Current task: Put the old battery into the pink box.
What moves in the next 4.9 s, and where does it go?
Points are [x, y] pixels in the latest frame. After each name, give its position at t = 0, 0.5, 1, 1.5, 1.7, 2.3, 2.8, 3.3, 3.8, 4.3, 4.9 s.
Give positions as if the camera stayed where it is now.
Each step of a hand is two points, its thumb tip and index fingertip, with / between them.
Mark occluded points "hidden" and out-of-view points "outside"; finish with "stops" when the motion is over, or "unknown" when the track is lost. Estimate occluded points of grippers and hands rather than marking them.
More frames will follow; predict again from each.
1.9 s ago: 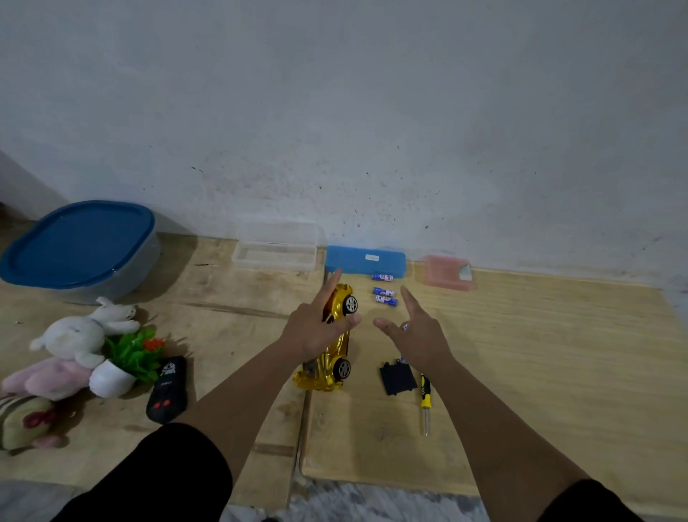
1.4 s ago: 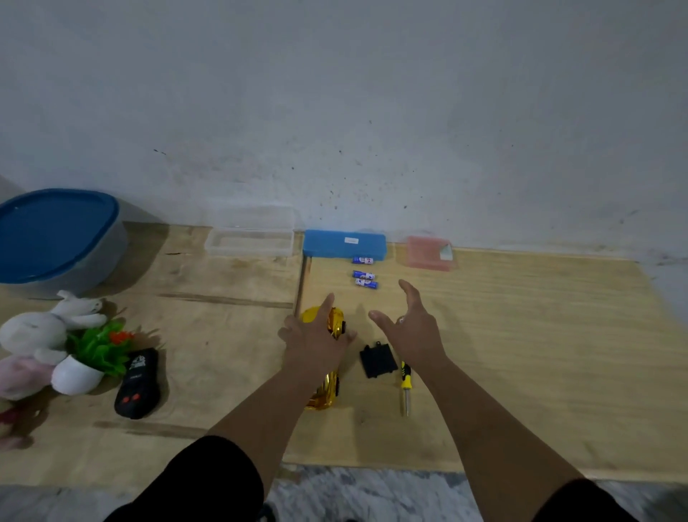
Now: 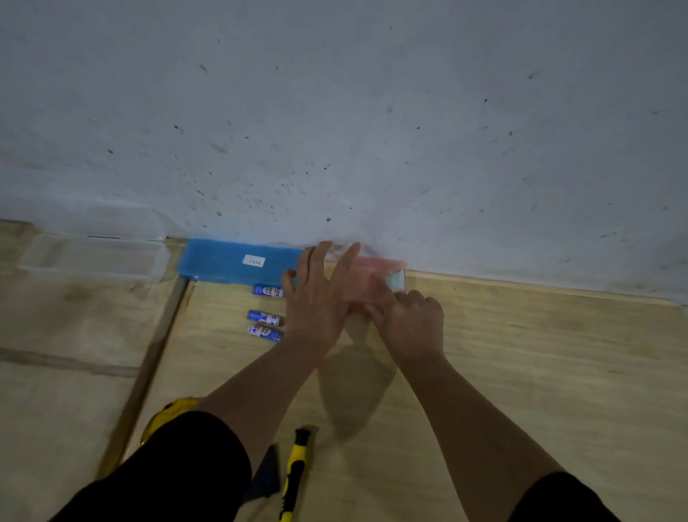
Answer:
small pink plastic box: [373, 280] [372, 279] [373, 280] [371, 276] [376, 264] [376, 263] [373, 273] [373, 281] [372, 277] [374, 284] [374, 284]
blue AA battery: [269, 292] [269, 292] [269, 292] [269, 292] [269, 292] [269, 292] [269, 292] [269, 292] [269, 292] [269, 292] [270, 312]
left hand: [353, 291]/[351, 238] [344, 292]/[347, 235] [347, 297]/[349, 234] [355, 313]/[344, 231] [364, 306]/[347, 223] [351, 309]/[340, 226] [350, 297]/[348, 228] [335, 316]/[348, 280] [343, 304]/[342, 275] [229, 293]/[222, 245] [225, 300]/[222, 248]
right hand: [366, 303]/[383, 279] [378, 303]/[384, 275] [391, 288]/[388, 271] [374, 253]/[393, 244] [366, 273]/[382, 276] [339, 292]/[348, 286] [370, 279]/[374, 240] [372, 296]/[372, 272] [371, 294]/[372, 276] [250, 336]/[256, 301] [234, 330]/[255, 311]

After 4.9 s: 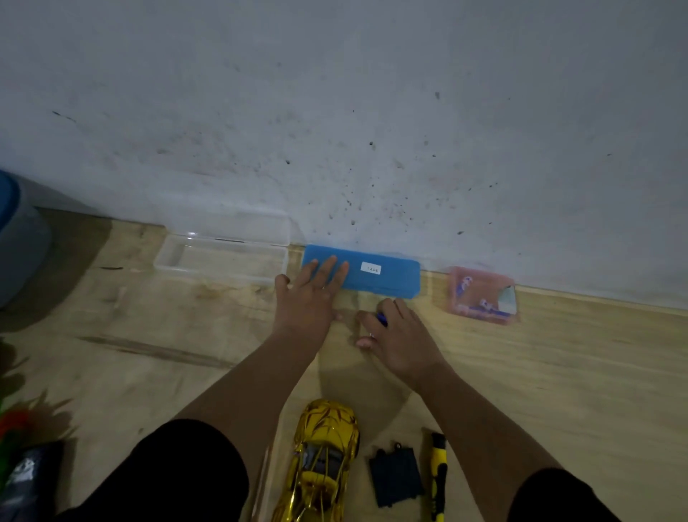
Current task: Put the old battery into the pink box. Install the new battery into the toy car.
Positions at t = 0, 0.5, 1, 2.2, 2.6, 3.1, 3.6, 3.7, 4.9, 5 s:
gold toy car: [320, 465] [320, 465] [320, 465] outside [309, 498] [279, 404] [274, 408] [274, 431] [314, 391] [317, 391]
blue AA battery: [382, 319] hidden hidden [426, 507] [384, 469] [350, 353] [335, 355] [334, 364] [402, 348] [405, 351]
left hand: [341, 305]/[342, 255] [344, 304]/[344, 255] [354, 308]/[349, 259] outside/[344, 428] outside/[300, 373] [255, 429]/[252, 293] [252, 431]/[226, 287] [256, 458]/[230, 287] [299, 466]/[274, 306] [298, 459]/[276, 312]
right hand: [356, 334]/[367, 317] [363, 328]/[376, 313] [378, 331]/[392, 297] [379, 520]/[397, 441] [322, 482]/[339, 404] [276, 380]/[330, 288] [274, 381]/[272, 302] [276, 396]/[260, 318] [347, 393]/[330, 329] [350, 395]/[333, 331]

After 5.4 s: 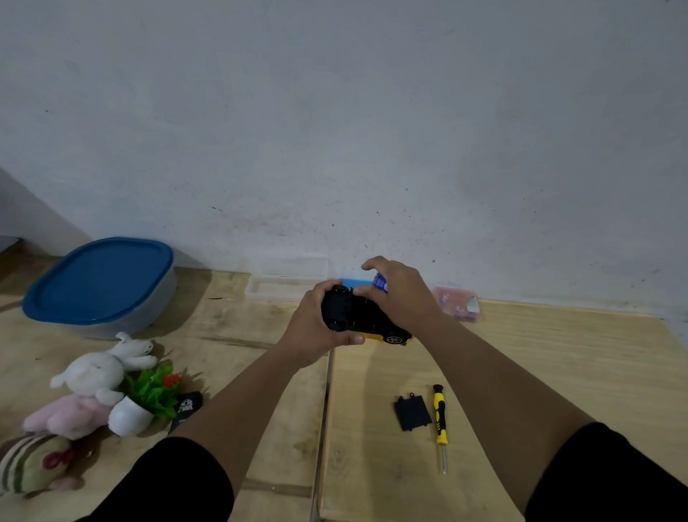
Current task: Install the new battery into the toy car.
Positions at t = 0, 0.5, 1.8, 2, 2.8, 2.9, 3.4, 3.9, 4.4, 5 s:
gold toy car: [363, 316] [348, 314] [339, 309] [338, 306] [340, 305] [340, 306] [335, 304] [328, 299] [331, 305] [333, 312]
blue AA battery: [381, 282] [362, 287] [349, 286] [350, 288] [354, 296] [354, 298] [358, 282] [354, 290] [353, 299] [352, 305]
blue AA battery: hidden hidden [334, 307] [332, 300] [333, 302] [333, 303] [327, 300] [319, 296] [323, 301] [325, 309]
blue AA battery: hidden [352, 316] [343, 314] [342, 311] [340, 312] [340, 313] [342, 288] [332, 294] [331, 303] [332, 309]
left hand: [364, 340]/[341, 284] [348, 339]/[325, 285] [343, 333]/[323, 282] [340, 331]/[320, 280] [341, 326]/[317, 279] [340, 327]/[317, 279] [336, 324]/[312, 276] [329, 318]/[304, 274] [329, 329]/[309, 277] [332, 336]/[313, 282]
right hand: [354, 286]/[363, 267] [340, 287]/[347, 287] [334, 285]/[335, 286] [335, 285]/[334, 278] [330, 298]/[333, 283] [331, 300]/[336, 283] [342, 277]/[333, 267] [327, 303]/[330, 293] [325, 312]/[336, 266] [327, 310]/[325, 290]

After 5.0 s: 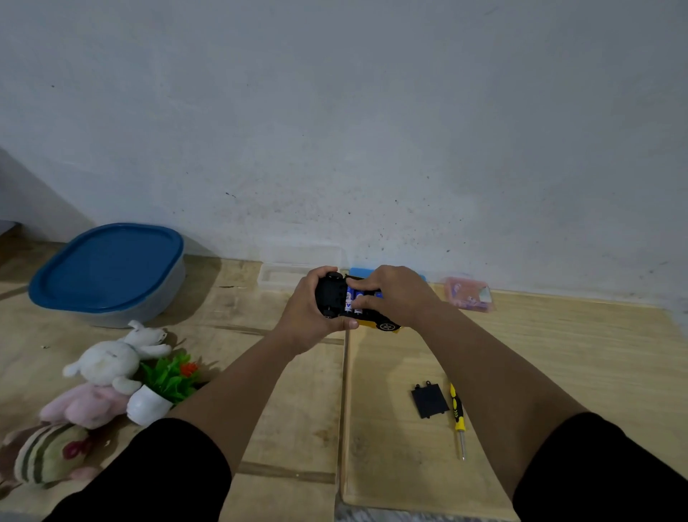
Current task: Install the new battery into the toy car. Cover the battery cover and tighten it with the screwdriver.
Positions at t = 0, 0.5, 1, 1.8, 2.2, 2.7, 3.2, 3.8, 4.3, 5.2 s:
gold toy car: [357, 300] [357, 294] [354, 292] [348, 278] [349, 277] [362, 292] [383, 289] [419, 296] [397, 340] [383, 377]
blue AA battery: [377, 294] [373, 269] [373, 268] [360, 274] [358, 278] [369, 298] [383, 294] [417, 303] [398, 347] [385, 384]
blue AA battery: [349, 298] [346, 291] [342, 288] [340, 276] [339, 277] [353, 287] [384, 276] [419, 284] [398, 329] [383, 367]
blue AA battery: [357, 298] [355, 292] [352, 289] [349, 276] [349, 277] [361, 293] [380, 284] [417, 293] [398, 339] [384, 375]
left hand: [357, 325]/[335, 270] [352, 317]/[331, 266] [349, 315]/[330, 264] [349, 299]/[324, 253] [349, 299]/[325, 253] [356, 313]/[347, 255] [366, 280]/[367, 245] [420, 305]/[414, 256] [406, 369]/[388, 306] [395, 403]/[369, 345]
right hand: [353, 298]/[349, 279] [374, 269]/[363, 255] [369, 273]/[362, 259] [358, 262]/[357, 251] [356, 304]/[359, 258] [360, 276]/[365, 262] [379, 280]/[391, 267] [417, 290]/[416, 254] [428, 352]/[429, 311] [435, 407]/[420, 379]

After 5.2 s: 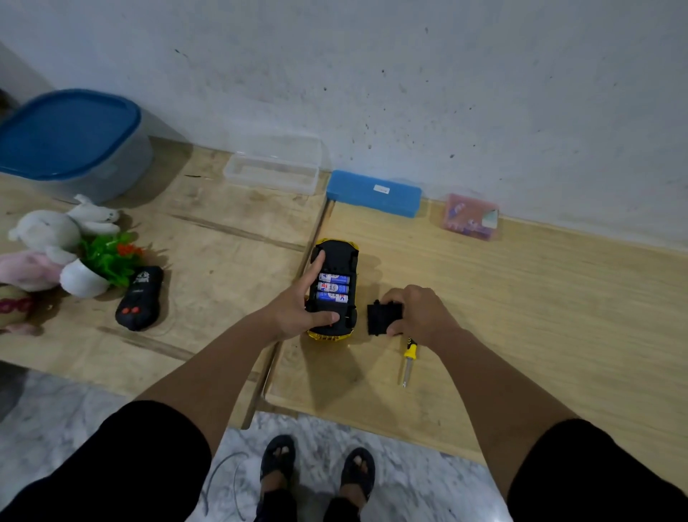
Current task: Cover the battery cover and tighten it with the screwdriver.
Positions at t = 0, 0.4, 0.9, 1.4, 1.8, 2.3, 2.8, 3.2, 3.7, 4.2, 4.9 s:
gold toy car: [332, 290] [337, 289] [350, 267] [342, 265] [346, 264] [349, 255] [351, 249] [351, 242] [358, 268] [362, 284] [359, 275]
blue AA battery: [332, 297] [336, 295] [351, 276] hidden hidden hidden hidden hidden hidden hidden hidden
black battery cover: [384, 317] [381, 282] [355, 258] [345, 258] [348, 258] [350, 250] [352, 246] [350, 239] [360, 266] [364, 282] [361, 271]
yellow and black screwdriver: [410, 355] [410, 355] [410, 355] [410, 355] [410, 355] [410, 355] [410, 355] [410, 355] [410, 355] [418, 337] [415, 210]
left hand: [337, 318]/[324, 253] [341, 316]/[329, 250] [356, 296]/[340, 224] [348, 296]/[334, 220] [352, 294]/[339, 219] [355, 286]/[339, 209] [359, 277]/[355, 213] [356, 245]/[354, 205] [360, 275]/[364, 235] [364, 290]/[366, 252] [362, 282]/[361, 239]
right hand: [388, 330]/[381, 301] [391, 280]/[383, 257] [364, 253]/[353, 230] [356, 254]/[346, 230] [358, 253]/[348, 230] [354, 248]/[353, 224] [359, 243]/[354, 225] [361, 239]/[354, 214] [406, 275]/[414, 246] [412, 316]/[431, 273] [421, 205]/[452, 145]

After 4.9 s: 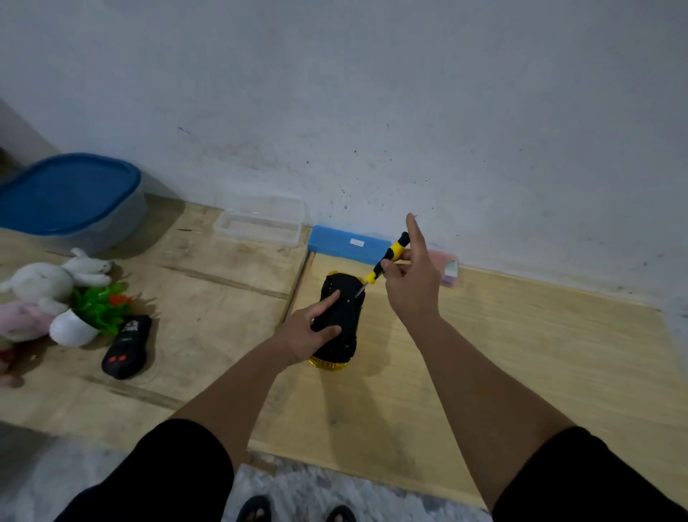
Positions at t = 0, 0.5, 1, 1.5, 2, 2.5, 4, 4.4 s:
gold toy car: [338, 320] [335, 320] [335, 316] [335, 313] [335, 309] [335, 312] [332, 308] [331, 306]
black battery cover: [339, 316] [336, 316] [336, 313] [336, 310] [336, 306] [336, 309] [333, 304] [332, 302]
yellow and black screwdriver: [383, 265] [373, 269] [373, 264] [374, 258] [375, 256] [366, 256] [355, 250] [354, 246]
left hand: [340, 327]/[338, 288] [336, 327]/[336, 288] [337, 324]/[337, 284] [336, 320]/[336, 280] [336, 317]/[336, 277] [338, 318]/[337, 278] [335, 312]/[333, 274] [334, 310]/[331, 271]
right hand: [388, 260]/[410, 213] [378, 262]/[399, 218] [378, 259]/[398, 215] [379, 252]/[402, 209] [380, 251]/[401, 206] [369, 251]/[378, 210] [346, 245]/[348, 241] [342, 247]/[350, 235]

